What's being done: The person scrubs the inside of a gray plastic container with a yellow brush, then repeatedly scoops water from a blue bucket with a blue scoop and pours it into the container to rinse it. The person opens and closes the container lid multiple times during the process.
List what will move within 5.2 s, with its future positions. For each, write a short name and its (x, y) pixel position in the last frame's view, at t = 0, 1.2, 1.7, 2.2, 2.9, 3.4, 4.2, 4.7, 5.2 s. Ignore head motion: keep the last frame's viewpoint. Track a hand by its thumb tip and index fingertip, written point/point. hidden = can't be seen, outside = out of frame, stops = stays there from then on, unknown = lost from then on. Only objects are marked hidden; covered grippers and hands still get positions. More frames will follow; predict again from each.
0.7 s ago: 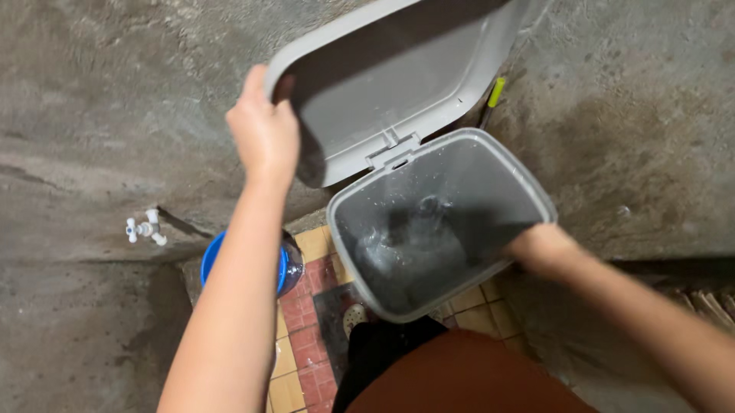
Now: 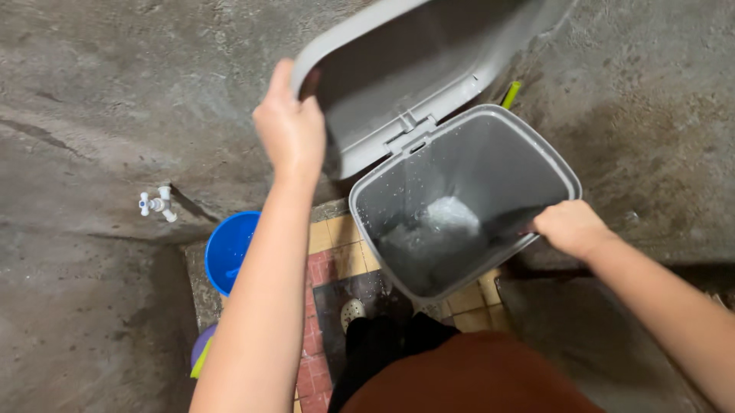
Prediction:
gray plastic bin with hinged lid: (450, 186) (392, 196) (398, 180) (368, 234) (385, 258) (385, 268) (397, 278) stops
left hand: (304, 83)/(297, 71) (214, 172)/(211, 166) (219, 201)/(213, 190) (198, 308)/(184, 301) (224, 335)/(215, 316) (242, 334)/(234, 316) (257, 350)/(246, 339) (263, 355)/(256, 346) (267, 355)/(270, 353)
right hand: (540, 232)/(530, 233) (480, 224)/(472, 224) (496, 207)/(499, 212) (400, 271)/(402, 272) (444, 300)/(441, 293) (392, 348)/(396, 343) (355, 375)/(364, 372) (343, 376)/(349, 373) (340, 377)/(342, 373)

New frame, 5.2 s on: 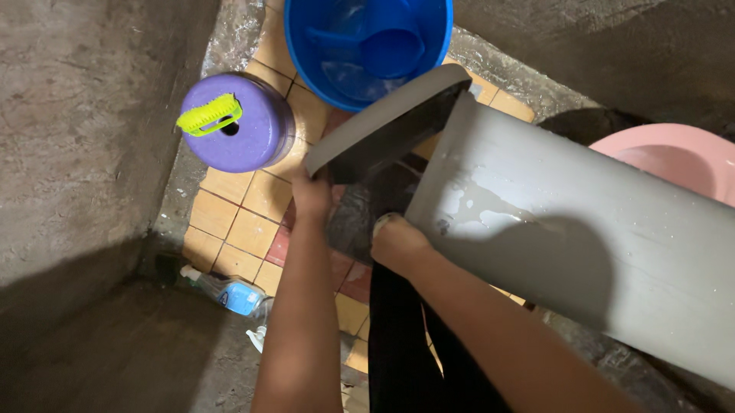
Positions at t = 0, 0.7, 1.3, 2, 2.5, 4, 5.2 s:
gray plastic bin with hinged lid: (574, 224) (635, 219) outside outside outside outside outside
left hand: (324, 158)/(327, 157) (357, 172)/(347, 149) unknown
right hand: (390, 250)/(392, 246) (428, 243)/(430, 243) outside outside outside outside outside

